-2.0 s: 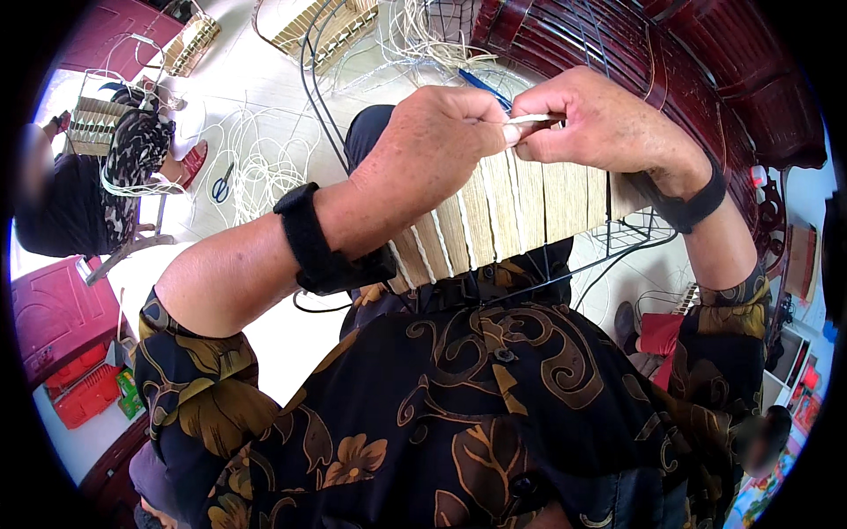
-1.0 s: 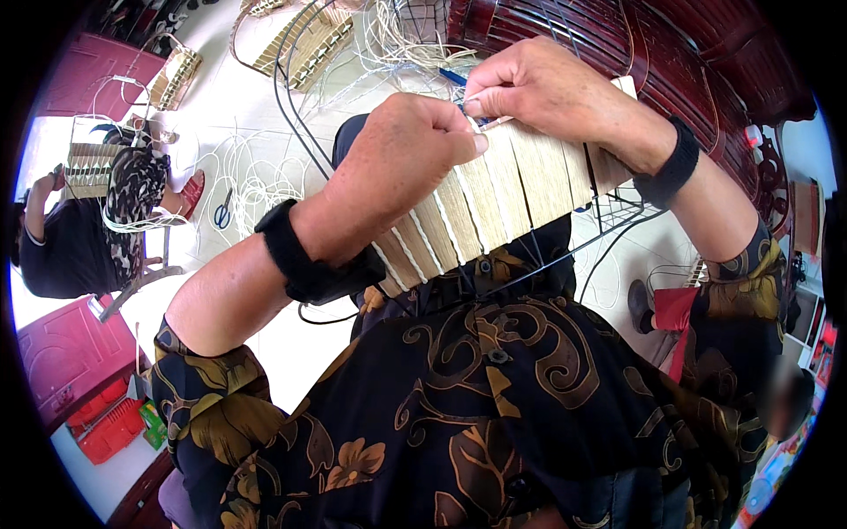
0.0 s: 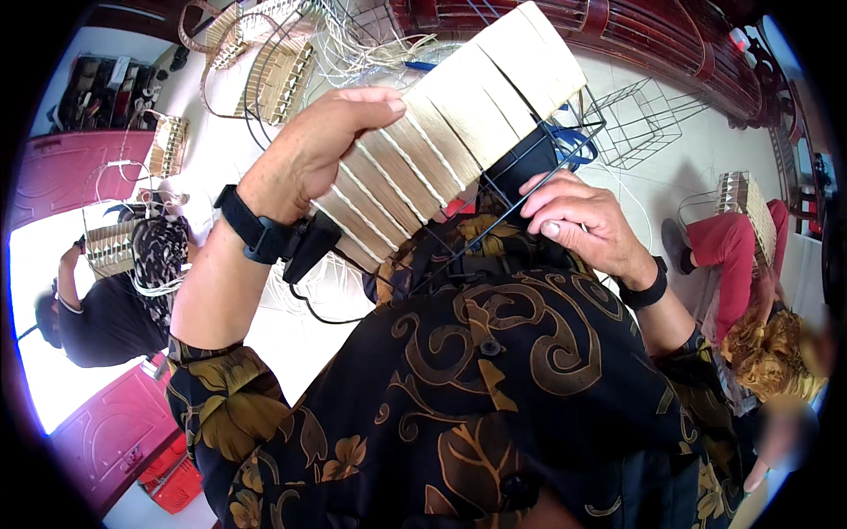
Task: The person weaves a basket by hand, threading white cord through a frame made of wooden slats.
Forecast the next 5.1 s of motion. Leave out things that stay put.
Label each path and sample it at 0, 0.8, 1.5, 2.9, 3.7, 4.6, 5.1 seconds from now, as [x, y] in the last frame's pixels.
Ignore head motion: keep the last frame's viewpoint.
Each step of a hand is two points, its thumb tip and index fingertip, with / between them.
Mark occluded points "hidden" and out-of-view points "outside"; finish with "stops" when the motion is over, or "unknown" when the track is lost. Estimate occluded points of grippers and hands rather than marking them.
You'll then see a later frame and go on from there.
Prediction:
woven wire-frame basket: [437, 152] [442, 135] [443, 130] [456, 119] [464, 124] [458, 148] [455, 151]
white weaving cord: [582, 227] [524, 191] [478, 165] [480, 213] [470, 189] [498, 197] [497, 194]
left hand: [401, 105]/[416, 109] [395, 108]/[406, 115] [381, 121]/[393, 123] [463, 218]/[471, 196] [445, 184]/[462, 167] [434, 143]/[432, 86] [428, 120]/[428, 110]
right hand: [541, 236]/[536, 234] [442, 146]/[419, 124] [469, 204]/[460, 205] [505, 248]/[467, 232] [512, 250]/[471, 183] [517, 198]/[515, 190] [506, 203]/[514, 202]

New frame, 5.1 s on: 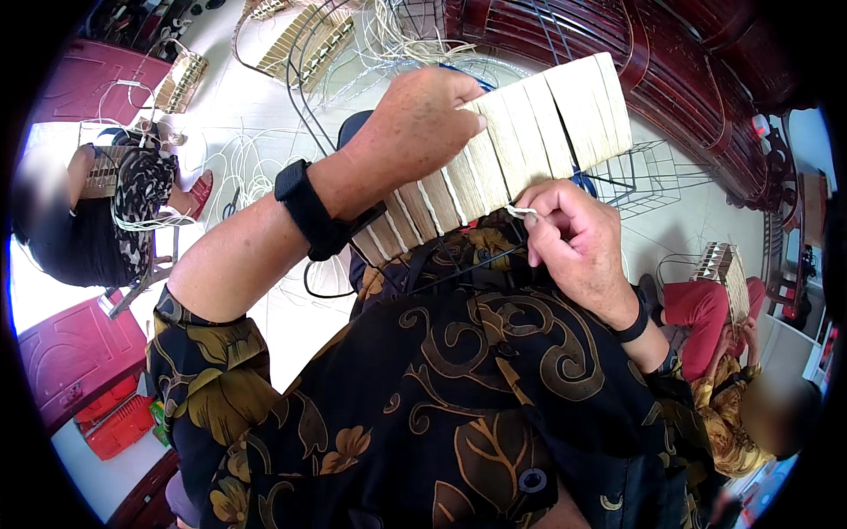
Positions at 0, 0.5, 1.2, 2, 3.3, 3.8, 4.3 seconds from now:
woven wire-frame basket: [492, 159] [491, 160] [491, 159] [508, 154] [503, 136] [505, 147] [497, 155]
white weaving cord: [524, 212] [516, 219] [510, 216] [517, 216] [514, 171] hidden hidden
left hand: [476, 121]/[475, 112] [471, 117]/[473, 112] [471, 120]/[474, 99] [479, 199]/[525, 90] [487, 151]/[483, 74] [488, 129]/[484, 76] [493, 100]/[478, 100]
right hand: [531, 222]/[540, 224] [530, 212]/[543, 214] [526, 201]/[539, 209] [534, 218]/[544, 223] [523, 183]/[513, 162] unknown

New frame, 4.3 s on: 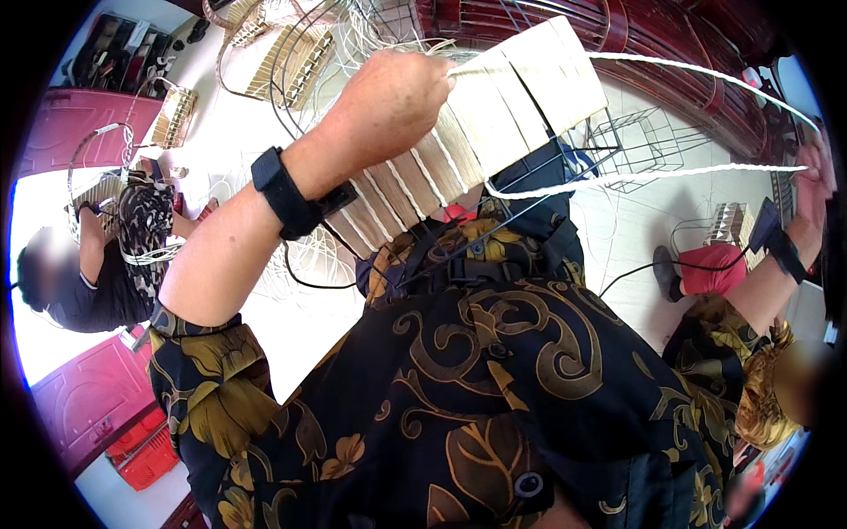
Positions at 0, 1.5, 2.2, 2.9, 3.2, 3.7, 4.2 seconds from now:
woven wire-frame basket: [466, 139] [442, 156] [456, 160] [458, 149] [465, 149] [459, 143] [458, 141]
white weaving cord: hidden [505, 223] [556, 204] [559, 230] [558, 240] stops
left hand: [449, 83]/[436, 87] [448, 72]/[466, 45] [442, 114]/[447, 92] [440, 67]/[440, 89] [465, 107]/[461, 122] [440, 104]/[433, 121] [424, 106]/[423, 121]

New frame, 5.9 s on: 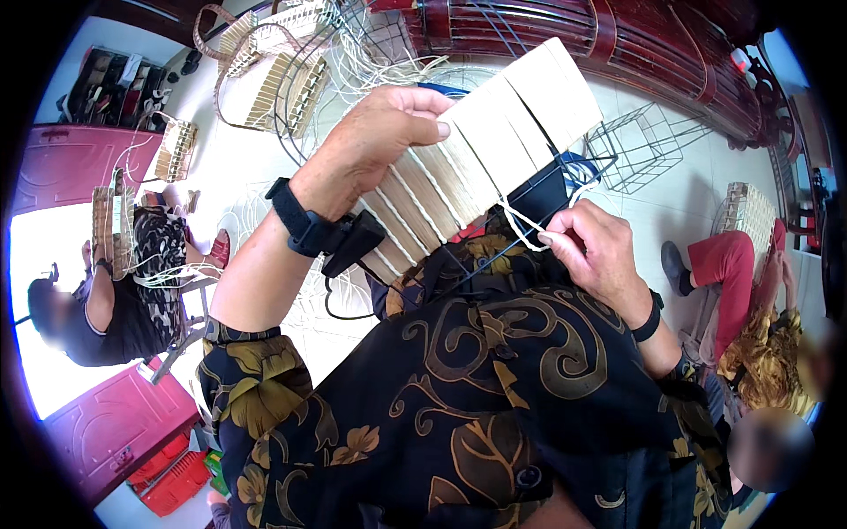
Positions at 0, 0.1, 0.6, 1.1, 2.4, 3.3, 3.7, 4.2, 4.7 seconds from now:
white weaving cord: [536, 233] [535, 232] [561, 202] [553, 223] [429, 230] [575, 239] [503, 200] [503, 202] [511, 209]
left hand: [452, 127]/[461, 121] [447, 128]/[452, 125] [437, 126]/[430, 138] [444, 116]/[435, 127] [439, 123]/[431, 129] [443, 118]/[438, 127] [441, 117]/[436, 127] [440, 123]/[433, 134] [436, 129]/[437, 135]
right hand: [544, 234]/[558, 234] [543, 235]/[557, 235] [527, 245]/[515, 237] [570, 234]/[580, 195] [539, 212]/[530, 170] [694, 309]/[700, 309] [515, 207]/[505, 170] [484, 159]/[483, 129] [486, 181]/[479, 173]

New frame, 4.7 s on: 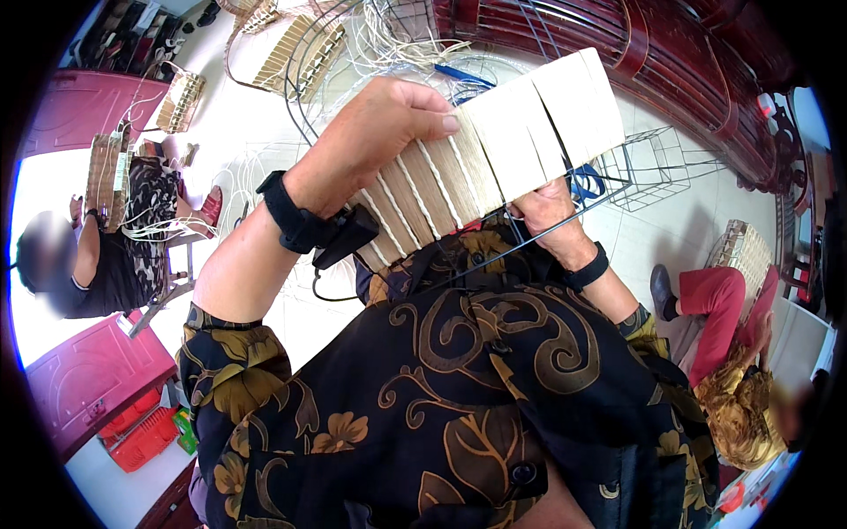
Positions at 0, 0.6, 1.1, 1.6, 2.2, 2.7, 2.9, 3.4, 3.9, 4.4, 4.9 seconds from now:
woven wire-frame basket: [483, 161] [487, 159] [489, 150] [484, 146] [475, 138] [482, 140] [480, 152] [480, 172] [481, 185] [473, 181] [473, 176]
white weaving cord: [516, 216] [508, 217] [520, 215] [521, 200] [521, 176] [501, 158] [517, 200] [514, 212] [503, 222] [501, 226] [506, 221]
left hand: [456, 124]/[456, 130] [450, 128]/[459, 107] [493, 226]/[506, 219] [488, 232]/[493, 229] [491, 192]/[485, 191] [465, 156]/[462, 151] [463, 183]/[459, 179] [457, 205]/[459, 199] [459, 216]/[461, 210] stops
right hand: [496, 183]/[490, 174] [510, 226]/[505, 213] [515, 222]/[498, 215] [519, 230]/[499, 215] [559, 204]/[564, 181] [517, 161]/[530, 150] [605, 95]/[612, 93] [506, 102]/[500, 89] [478, 144]/[493, 134] [473, 148]/[496, 142] [494, 150]/[504, 139]

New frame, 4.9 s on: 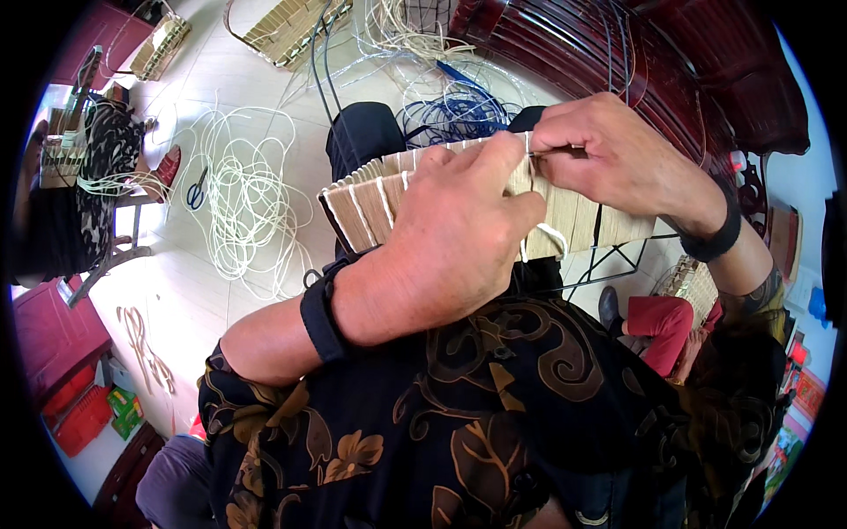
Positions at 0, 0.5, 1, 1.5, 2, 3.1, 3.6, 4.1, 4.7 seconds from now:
woven wire-frame basket: [527, 185] [534, 196] [507, 201] [505, 202] [517, 188] [529, 179] [540, 182] [531, 177] [538, 175]
white weaving cord: [551, 233] [543, 166] [524, 141] [521, 145] [575, 133] [610, 108] [651, 115] [627, 69] [598, 176]
left hand: [506, 221]/[510, 220] [510, 165]/[509, 157] [520, 136]/[502, 136] [516, 138]/[508, 134] [508, 125]/[501, 119] [526, 127]/[515, 138] [531, 132]/[519, 135] [536, 128]/[521, 129] [530, 119]/[507, 126]
right hand: [551, 166]/[556, 157] [559, 179]/[563, 152] [542, 114]/[551, 118] [536, 111]/[544, 115] [651, 158]/[632, 137] [628, 21]/[622, 3] unknown

